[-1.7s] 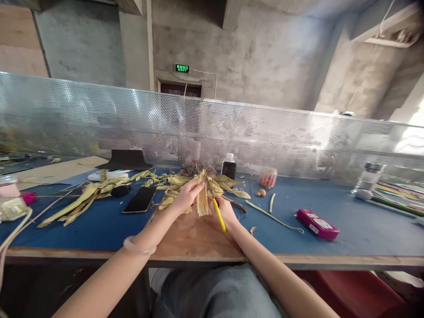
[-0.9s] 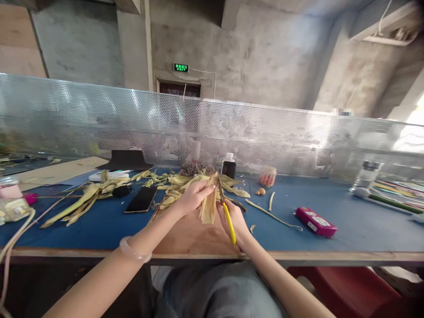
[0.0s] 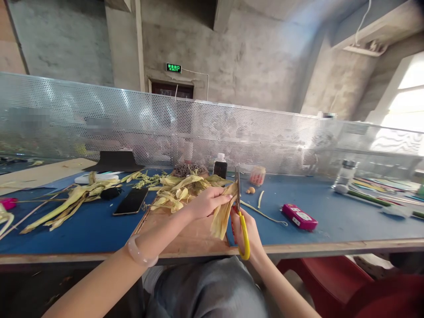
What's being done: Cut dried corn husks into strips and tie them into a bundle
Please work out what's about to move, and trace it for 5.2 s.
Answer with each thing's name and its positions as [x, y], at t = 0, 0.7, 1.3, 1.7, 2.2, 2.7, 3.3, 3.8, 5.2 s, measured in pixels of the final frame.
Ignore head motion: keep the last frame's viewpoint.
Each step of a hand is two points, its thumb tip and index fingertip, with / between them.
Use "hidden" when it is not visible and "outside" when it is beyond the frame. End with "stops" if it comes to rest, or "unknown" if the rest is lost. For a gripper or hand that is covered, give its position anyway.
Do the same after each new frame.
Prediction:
scissors with yellow and red handles: [241, 218] [239, 214] [267, 200] [247, 206] [244, 208] stops
broad dried corn husk: [223, 212] [217, 215] [176, 194] [179, 195] [183, 184] [183, 179] [185, 183] [184, 185] [174, 174]
left hand: [232, 197]/[227, 206] [230, 200]/[220, 207] [178, 181]/[172, 189] [182, 187]/[177, 194] [185, 181]/[183, 187] [186, 187]/[182, 181] [181, 181]/[180, 178] [180, 184]/[181, 183] [174, 177]/[170, 176]
right hand: [231, 210]/[232, 222] [229, 207]/[229, 221] [262, 192]/[260, 204] [246, 207]/[251, 208] [187, 186]/[190, 189] [182, 180]/[188, 184] [187, 178]/[192, 182] [187, 181]/[188, 183] [251, 213]/[251, 210]

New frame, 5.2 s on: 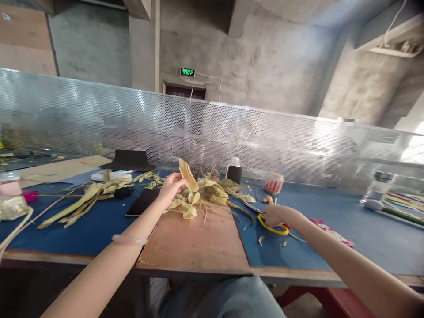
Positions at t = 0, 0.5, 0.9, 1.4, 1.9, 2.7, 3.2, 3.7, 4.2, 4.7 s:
scissors with yellow and red handles: [265, 219] [263, 185] [202, 189] [202, 197] stops
broad dried corn husk: [188, 176] [183, 172] [172, 167] [175, 167] [179, 170] [180, 171] [180, 170] [182, 172] [184, 173] [187, 175]
left hand: [188, 179]/[185, 178] [183, 175]/[178, 175] [173, 170]/[169, 171] [175, 170]/[170, 170] [178, 171]/[175, 172] [180, 172]/[176, 173] [180, 172]/[176, 172] [183, 174]/[180, 175] [185, 176]/[183, 176] [188, 180]/[186, 179]
right hand: [271, 225]/[271, 221] [258, 189]/[269, 187] [195, 188]/[204, 194] [194, 198]/[200, 202] stops

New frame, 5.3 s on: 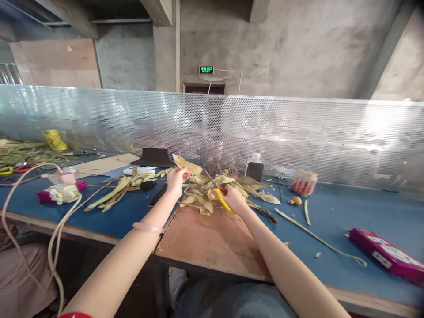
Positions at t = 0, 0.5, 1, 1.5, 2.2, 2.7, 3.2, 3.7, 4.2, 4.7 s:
scissors with yellow and red handles: [220, 194] [225, 202] [223, 204] [223, 204] [223, 204] [223, 204] [226, 203] [224, 200] [221, 186] [219, 185]
broad dried corn husk: [187, 165] [206, 175] [216, 177] [233, 176] [215, 183] [216, 180] [209, 179] [208, 177] [196, 167] [189, 164]
left hand: [189, 168]/[187, 170] [203, 173]/[202, 179] [211, 177]/[210, 184] [200, 173]/[202, 179] [213, 181]/[214, 183] [217, 182]/[217, 183] [209, 178]/[207, 179] [207, 179]/[210, 179] [203, 174]/[198, 167] [197, 170]/[190, 163]
right hand: [215, 192]/[223, 195] [218, 180]/[217, 190] [218, 181]/[220, 191] unknown

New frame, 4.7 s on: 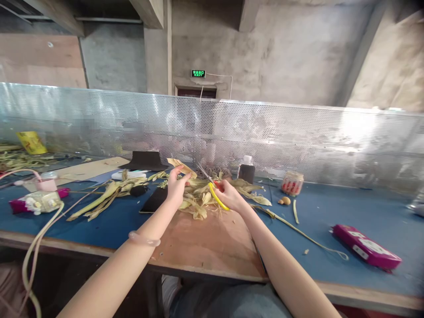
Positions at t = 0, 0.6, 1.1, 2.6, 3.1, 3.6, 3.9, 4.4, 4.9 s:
right hand: [212, 187]/[219, 190] [210, 193]/[215, 193] [209, 194]/[215, 194] [209, 192]/[213, 199] stops

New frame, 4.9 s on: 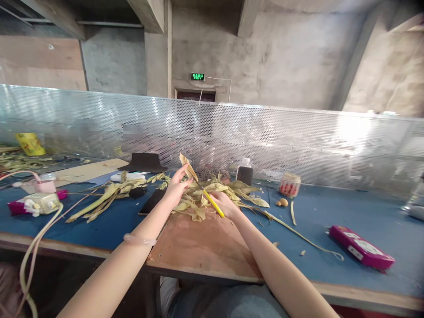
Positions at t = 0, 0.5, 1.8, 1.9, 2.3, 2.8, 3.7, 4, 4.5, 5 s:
scissors with yellow and red handles: [208, 196] [206, 197] [215, 198] [215, 204] [215, 209] stops
broad dried corn husk: [188, 167] [188, 168] [184, 168] [189, 169] [209, 175] [210, 175] [215, 174] [209, 176] stops
left hand: [195, 179]/[188, 163] [194, 180]/[188, 164] [186, 178]/[179, 162] unknown
right hand: [204, 194]/[211, 203] [204, 194]/[209, 202] [215, 194]/[219, 199] [215, 191]/[219, 199] [209, 187]/[212, 197] [212, 185]/[212, 192] [219, 180]/[218, 187] [211, 185]/[211, 192] stops

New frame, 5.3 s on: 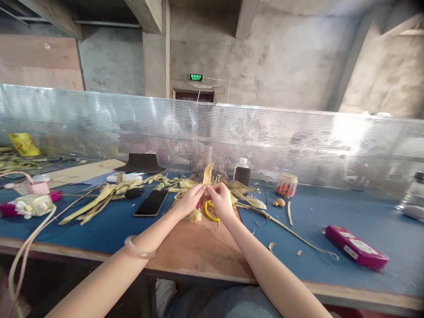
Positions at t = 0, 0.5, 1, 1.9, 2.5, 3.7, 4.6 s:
left hand: [207, 188]/[207, 195] [204, 186]/[206, 194] [205, 185]/[203, 195] [203, 186]/[197, 196] [204, 183]/[204, 192] [204, 184]/[197, 196] [204, 184]/[206, 192]
right hand: [208, 185]/[211, 191] [205, 187]/[209, 197] [204, 185]/[204, 194] [206, 186]/[209, 193] [205, 186]/[205, 196] [208, 190]/[214, 198] [202, 188]/[208, 199]

